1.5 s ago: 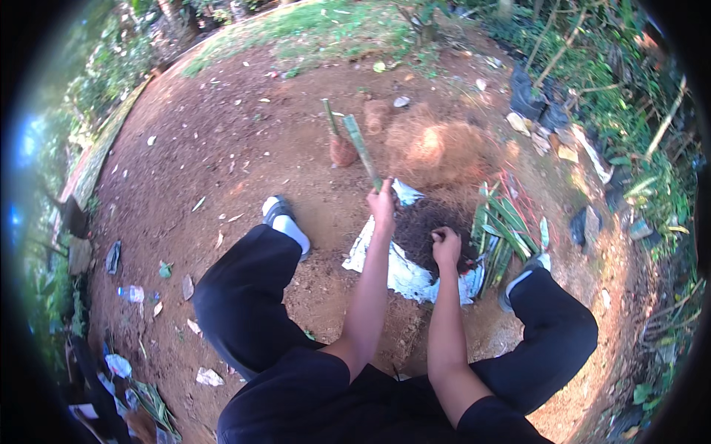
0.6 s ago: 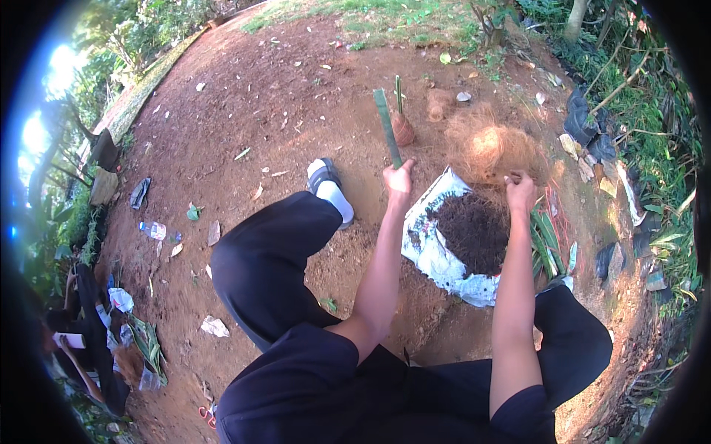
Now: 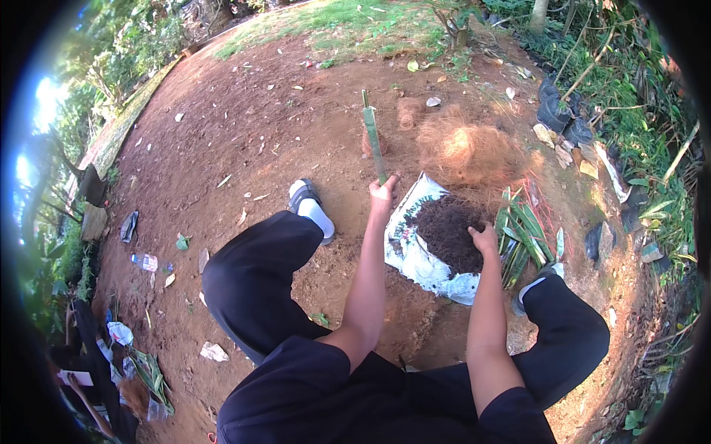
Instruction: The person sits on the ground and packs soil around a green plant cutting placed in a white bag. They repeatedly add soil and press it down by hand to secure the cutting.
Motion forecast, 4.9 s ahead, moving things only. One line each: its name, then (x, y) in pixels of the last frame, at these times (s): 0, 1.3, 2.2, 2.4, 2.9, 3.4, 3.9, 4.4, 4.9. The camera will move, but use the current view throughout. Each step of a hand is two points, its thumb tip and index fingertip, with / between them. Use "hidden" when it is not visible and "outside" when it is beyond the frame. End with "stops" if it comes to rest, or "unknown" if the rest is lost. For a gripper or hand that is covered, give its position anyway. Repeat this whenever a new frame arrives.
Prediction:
long green leaf cutting: (375, 147) (367, 150) (417, 159) (430, 163) (416, 158) (407, 155) (421, 158) (410, 156) (411, 158)
left hand: (398, 174)/(392, 187) (391, 176)/(387, 187) (432, 186)/(429, 188) (441, 194)/(436, 194) (434, 193)/(430, 193) (428, 186)/(424, 188) (439, 193)/(436, 193) (436, 187)/(432, 189) (437, 187)/(436, 191)
right hand: (471, 229)/(483, 221) (444, 224)/(452, 210) (462, 195)/(455, 199) (450, 193)/(448, 198) (454, 189)/(449, 194) (461, 205)/(468, 205) (446, 191)/(445, 190) (472, 195)/(476, 191) (439, 199)/(446, 188)

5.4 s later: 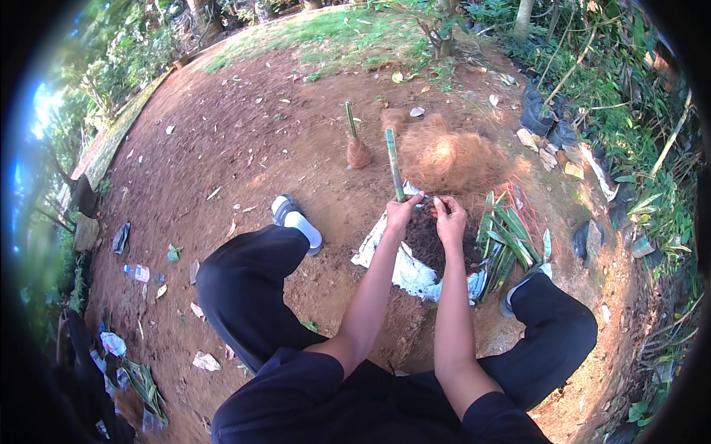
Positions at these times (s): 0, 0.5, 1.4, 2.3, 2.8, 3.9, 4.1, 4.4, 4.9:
long green leaf cutting: (394, 166) (388, 165) (419, 164) (393, 158) (416, 158) (429, 159) (440, 164) (445, 171) (409, 164)
left hand: (422, 195)/(418, 202) (412, 191)/(410, 194) (434, 208)/(428, 200) (415, 176)/(414, 194) (435, 190)/(437, 184) (435, 198)/(429, 186) (442, 200)/(437, 189) (449, 209)/(445, 198) (430, 195)/(433, 188)
right hand: (436, 199)/(435, 200) (448, 203)/(448, 203) (439, 194)/(422, 198) (464, 203)/(457, 203) (469, 206)/(461, 204) (469, 199)/(451, 200) (468, 195)/(447, 201) (466, 190)/(455, 200) (438, 200)/(456, 200)

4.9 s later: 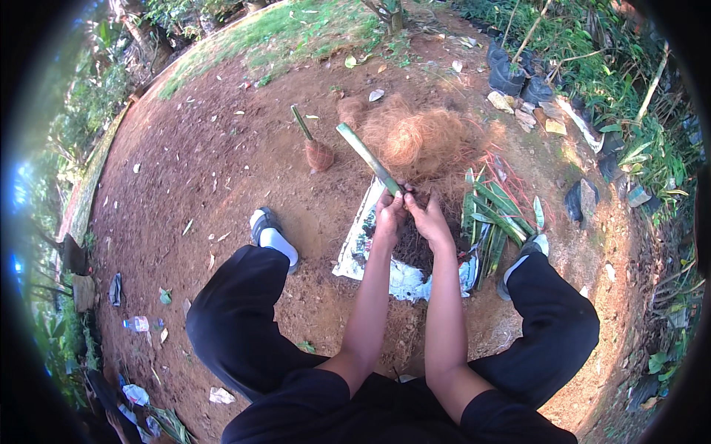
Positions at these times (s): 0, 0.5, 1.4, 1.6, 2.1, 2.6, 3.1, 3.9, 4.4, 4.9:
long green leaf cutting: (371, 161) (337, 174) (339, 166) (345, 163) (360, 163) (364, 163) (392, 166) stops
left hand: (399, 191)/(402, 182) (367, 176)/(376, 196) (380, 190)/(375, 182) (384, 191)/(376, 180) (396, 196)/(391, 189) (385, 186)/(387, 203) (414, 197)/(409, 198) (412, 198)/(409, 203) (406, 191)/(401, 194) (410, 192)/(400, 211)
right hand: (409, 195)/(431, 188) (398, 208)/(414, 197) (404, 226)/(418, 206) (405, 227)/(417, 208) (412, 218)/(417, 207) (443, 209)/(435, 211) (434, 205)/(427, 200) (418, 209)/(419, 199) (445, 205)/(440, 204) (452, 205)/(446, 206)

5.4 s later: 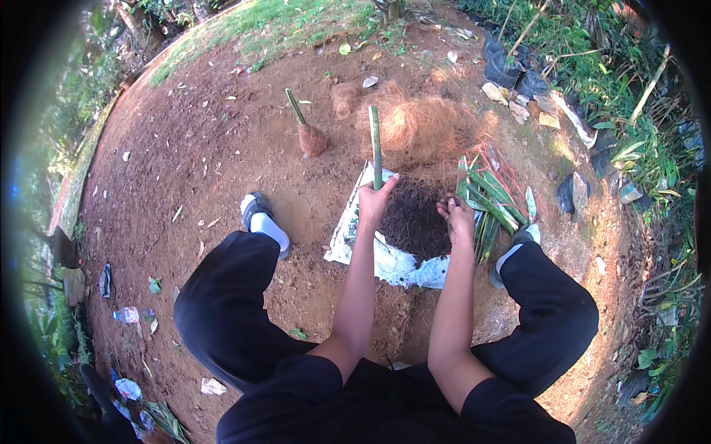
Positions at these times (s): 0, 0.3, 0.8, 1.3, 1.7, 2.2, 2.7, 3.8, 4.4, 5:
long green leaf cutting: (375, 149) (374, 150) (371, 149) (371, 145) (368, 131) (347, 136) (377, 126) (373, 140) (361, 146) (358, 154)
clump of dark soil: hidden hidden hidden hidden hidden hidden (435, 180) (423, 182) (406, 181) (428, 191)
left hand: (396, 176)/(389, 193) (394, 179)/(385, 193) (391, 178)/(385, 191) (392, 174)/(383, 188) (391, 165)/(386, 180) (371, 165)/(367, 181) (402, 161)/(397, 173) (405, 176)/(399, 174) (387, 175)/(379, 179) (376, 171)/(384, 196)
right hand: (450, 199)/(446, 195) (439, 202)/(438, 198) (411, 204)/(420, 199) (401, 209)/(408, 201) (414, 212)/(414, 204) (412, 209)/(417, 202) (445, 170)/(437, 164) (436, 170)/(421, 165) (417, 164)/(407, 161) (452, 174)/(434, 186)

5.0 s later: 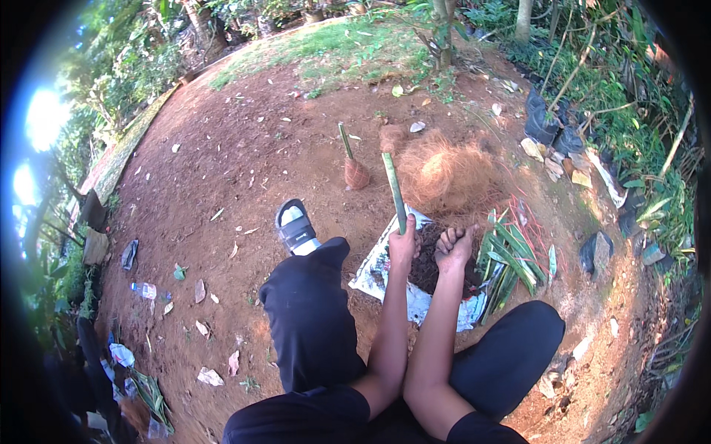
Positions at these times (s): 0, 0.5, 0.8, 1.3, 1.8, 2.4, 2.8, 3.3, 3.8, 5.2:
long green leaf cutting: (396, 194) (391, 192) (403, 186) (373, 185) (351, 180) (363, 182) (375, 173) (367, 177) (355, 176) (393, 146)
clump of dark soil: (454, 238) (450, 236) (449, 236) (452, 231) (457, 231) (469, 249) (468, 241) (459, 259) (454, 250) (498, 240)
left hand: (410, 213)/(414, 236) (410, 212)/(410, 232) (419, 211)/(417, 231) (401, 202)/(405, 225) (386, 199)/(387, 222) (401, 214)/(394, 234) (412, 205)/(404, 224) (401, 205)/(395, 223) (389, 200)/(385, 219) (410, 178)/(400, 202)
right hand: (478, 224)/(460, 234) (464, 224)/(454, 220) (462, 222)/(452, 216) (465, 217)/(458, 217) (477, 213)/(467, 212) (498, 236)/(478, 249) (484, 231)/(476, 232) (486, 241)/(468, 253) (476, 233)/(458, 244) (523, 216)/(505, 237)

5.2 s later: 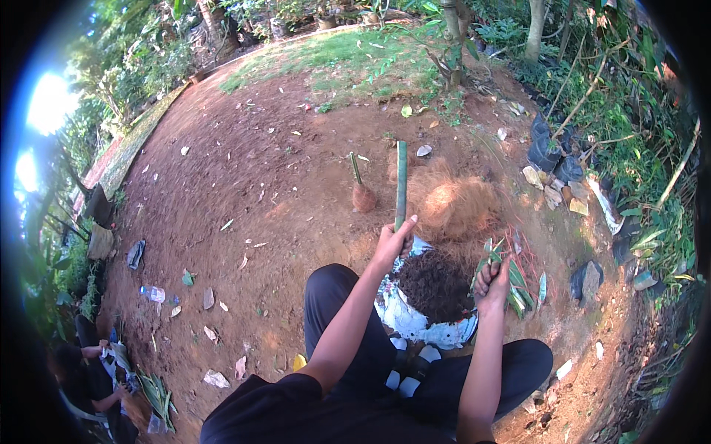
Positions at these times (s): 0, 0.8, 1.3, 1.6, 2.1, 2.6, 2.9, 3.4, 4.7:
long green leaf cutting: (401, 186) (383, 189) (419, 204) (413, 209) (426, 213) (421, 215) (425, 215) stops
clump of dark soil: (489, 275) (471, 277) (474, 270) (473, 280) (470, 273) (463, 269) (463, 277) (456, 269) (452, 272)
left hand: (414, 217)/(404, 237) (406, 218)/(406, 236) (438, 233)/(430, 251) (429, 237)/(422, 255) (438, 244)/(429, 259) (441, 254)/(437, 249) stops
right hand: (514, 255)/(495, 273) (481, 262)/(475, 263) (485, 249)/(478, 252) (492, 257)/(482, 276) (483, 257)/(475, 267) (473, 255)/(466, 255) (469, 262)/(464, 262) (470, 261)/(457, 258) (466, 264)/(459, 266)

